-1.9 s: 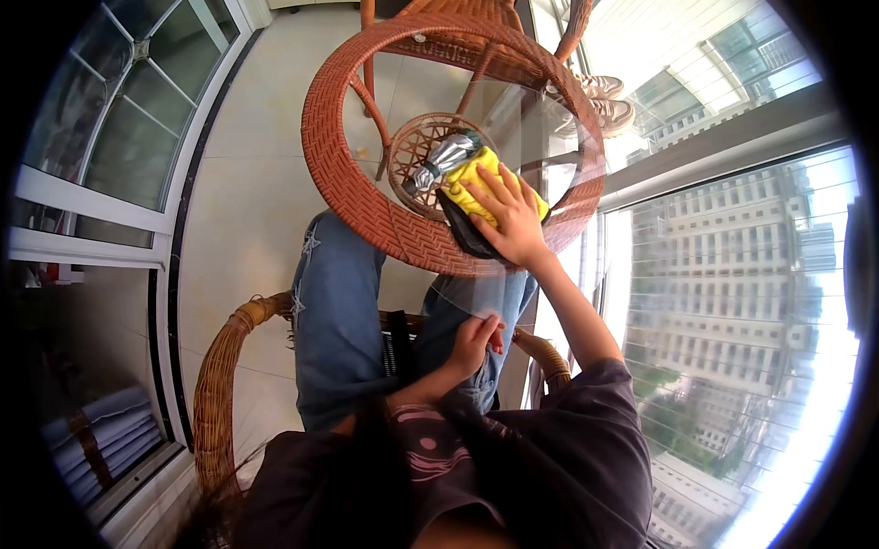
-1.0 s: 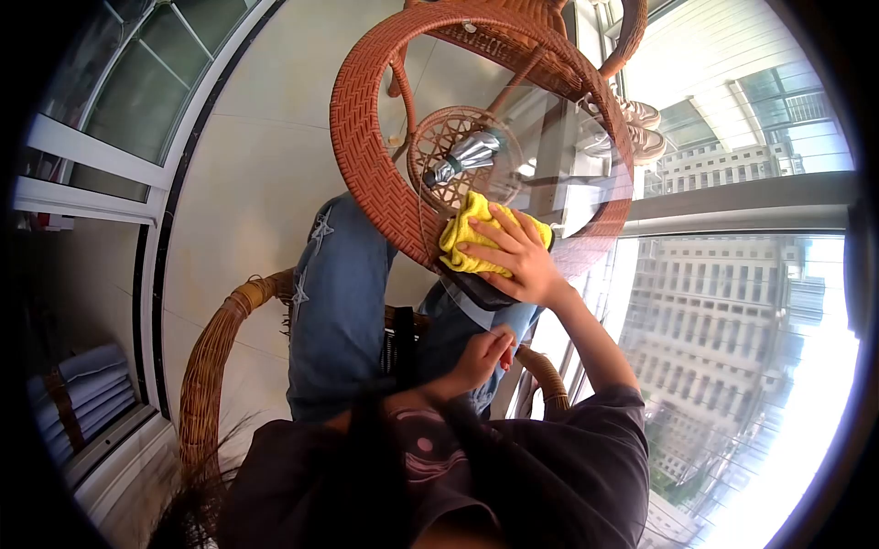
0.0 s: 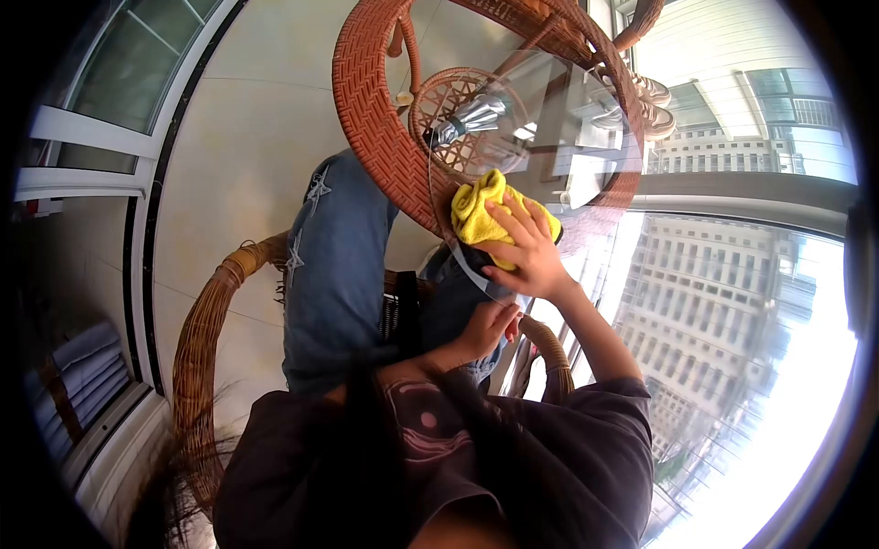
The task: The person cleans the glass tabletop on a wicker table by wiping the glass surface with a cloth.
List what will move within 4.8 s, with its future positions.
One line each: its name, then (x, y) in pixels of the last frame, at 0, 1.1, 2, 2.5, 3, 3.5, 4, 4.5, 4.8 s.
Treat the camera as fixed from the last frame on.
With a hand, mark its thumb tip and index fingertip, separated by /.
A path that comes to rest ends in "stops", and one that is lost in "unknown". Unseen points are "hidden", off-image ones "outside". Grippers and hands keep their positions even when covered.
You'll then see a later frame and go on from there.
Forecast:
yellow and dark gray cleaning cloth: (500, 228) (560, 215) (494, 264) (620, 166) (608, 222) (574, 175) (612, 196) (572, 117) (571, 170)
left hand: (516, 305)/(518, 318) (519, 318)/(520, 316) (506, 305)/(509, 314) (516, 304)/(518, 315) (517, 303)/(518, 316) (512, 265)/(511, 267) (464, 73)/(467, 81) (450, 92)/(456, 100) (449, 94)/(456, 88)
right hand: (493, 258)/(482, 235) (530, 233)/(537, 205) (491, 300)/(480, 277) (594, 157)/(610, 140) (588, 238)/(596, 213) (549, 194)/(554, 165) (587, 206)/(599, 179) (541, 125)/(563, 93) (546, 189)/(567, 150)

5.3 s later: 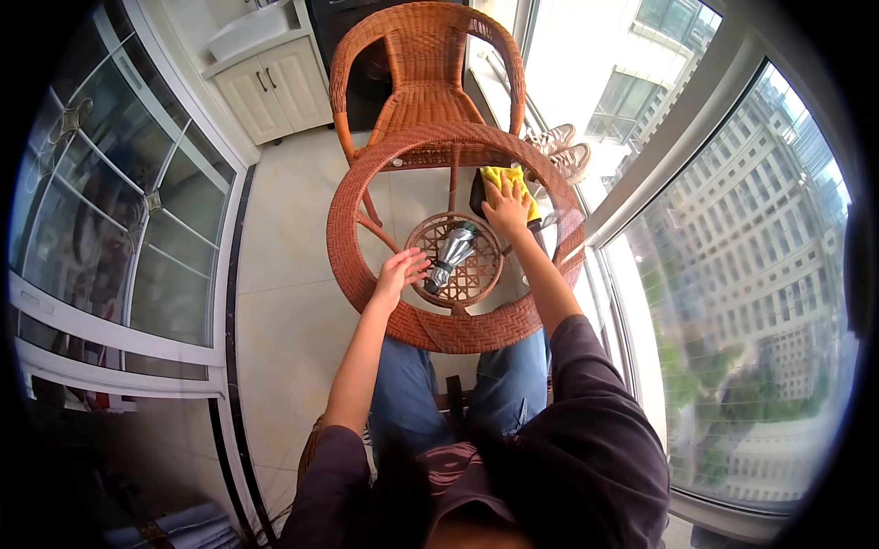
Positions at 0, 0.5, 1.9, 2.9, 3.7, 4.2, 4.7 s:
yellow and dark gray cleaning cloth: (505, 195) (511, 226) (465, 281) (460, 227) (587, 295) (482, 272) (553, 319)
left hand: (408, 255)/(417, 249) (407, 254)/(419, 249) (387, 240)/(419, 247) (409, 259)/(416, 247) stops
right hand: (483, 207)/(488, 181) (501, 246)/(497, 219) (465, 305)/(449, 286) (448, 248)/(440, 225) (573, 313)/(575, 290) (477, 298)/(466, 275) (547, 348)/(540, 323)

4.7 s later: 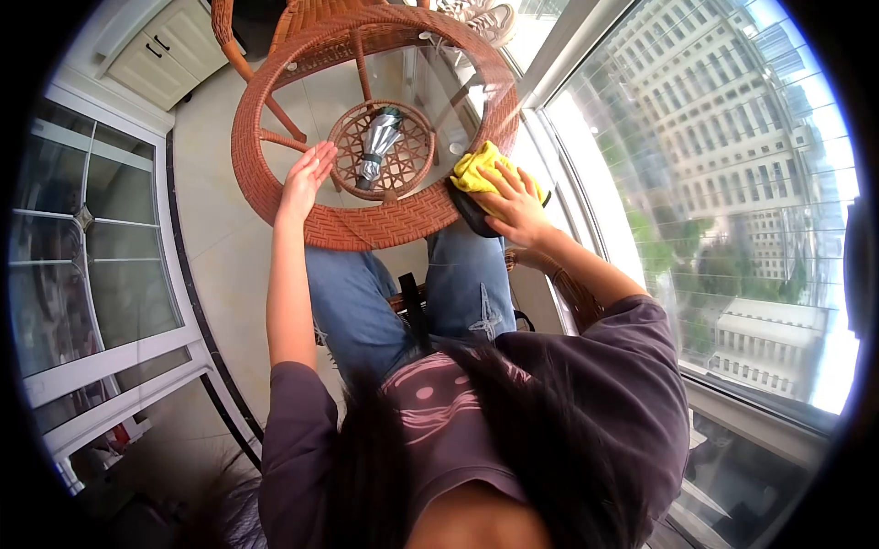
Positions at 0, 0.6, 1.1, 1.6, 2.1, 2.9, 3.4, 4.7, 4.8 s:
yellow and dark gray cleaning cloth: (492, 187) (558, 168) (537, 206) (538, 207) (536, 207) (537, 209) (534, 203) (534, 203) (541, 197)
right hand: (492, 221)/(478, 194) (556, 165)/(562, 144) (525, 206)/(528, 195) (530, 201)/(534, 198) (528, 204)/(534, 199) (526, 197)/(537, 201) (526, 193)/(520, 189) (527, 190)/(522, 193) (534, 177)/(542, 175)

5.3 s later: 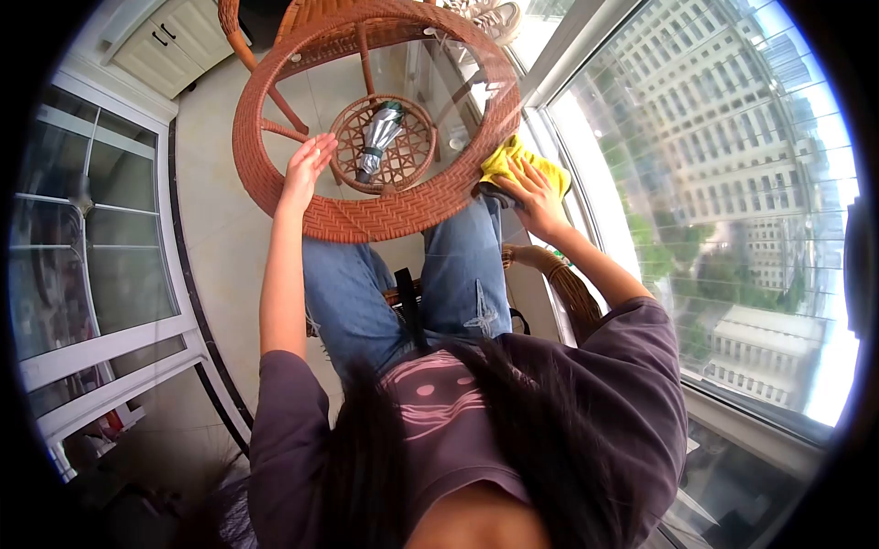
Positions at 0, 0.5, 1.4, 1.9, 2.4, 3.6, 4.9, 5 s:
yellow and dark gray cleaning cloth: (523, 174) (390, 144) (433, 93) (384, 171) (360, 187) (414, 241) (513, 79) (533, 106)
left hand: (317, 148)/(326, 135) (317, 147)/(326, 135) (292, 138)/(326, 135) (297, 139)/(327, 135) (315, 149)/(325, 135) stops
right hand: (516, 204)/(497, 177) (395, 173)/(371, 150) (411, 110)/(407, 82) (390, 208)/(360, 185) (371, 218)/(345, 207) (439, 269)/(404, 272) (489, 84)/(493, 60) (512, 113)/(513, 86)

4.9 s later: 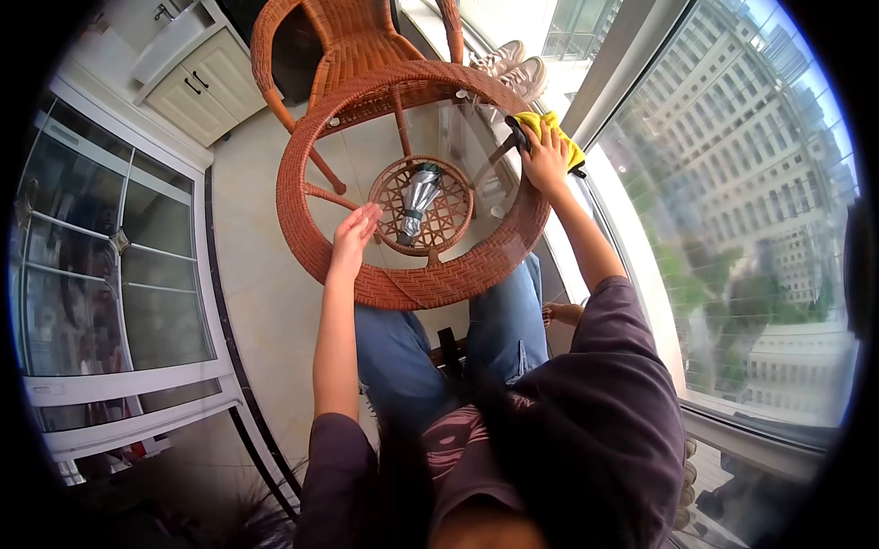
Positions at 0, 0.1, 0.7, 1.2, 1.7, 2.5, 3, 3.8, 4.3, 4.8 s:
yellow and dark gray cleaning cloth: (545, 143) (566, 169) (413, 219) (563, 185) (444, 260) (437, 300) (585, 175) (424, 235) (390, 189) (532, 146)
left hand: (365, 218)/(371, 205) (365, 218)/(371, 205) (364, 218)/(370, 205) (366, 218)/(371, 205) (365, 217)/(371, 205) (365, 217)/(371, 205) (365, 218)/(370, 205) (347, 208)/(369, 202) (334, 206)/(364, 205) (364, 219)/(370, 206)
right hand: (523, 149)/(526, 124) (547, 177)/(547, 151) (411, 259)/(390, 230) (540, 205)/(542, 175) (448, 297)/(420, 275) (449, 337)/(419, 327) (585, 188)/(584, 169) (423, 269)/(396, 249) (386, 222)/(366, 202) (513, 155)/(510, 131)

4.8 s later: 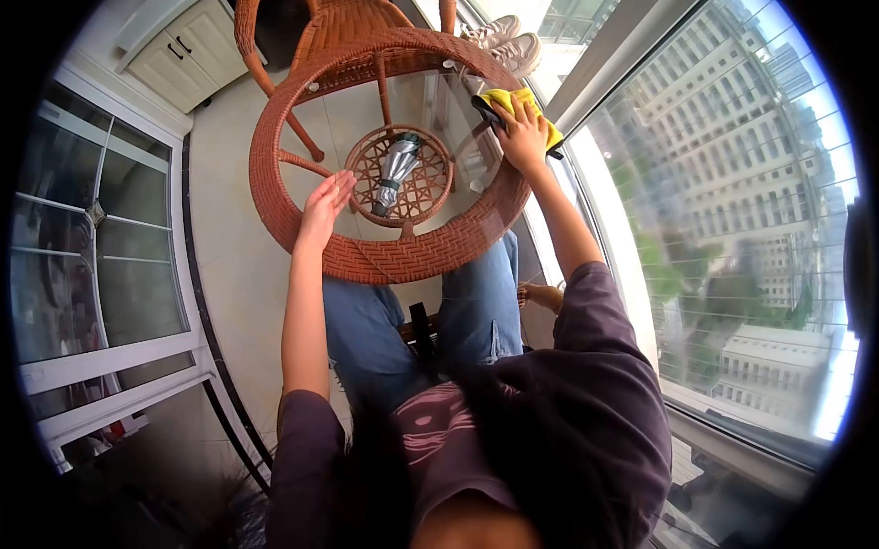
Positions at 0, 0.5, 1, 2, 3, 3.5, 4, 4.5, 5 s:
yellow and dark gray cleaning cloth: (518, 121) (463, 258) (420, 177) (557, 233) (548, 153) (397, 233) (541, 158) (466, 137) (387, 123)
right hand: (497, 128)/(496, 104) (468, 297)/(435, 275) (405, 207)/(390, 181) (556, 218)/(555, 213) (542, 169)/(539, 143) (400, 271)/(369, 257) (518, 166)/(522, 134) unknown

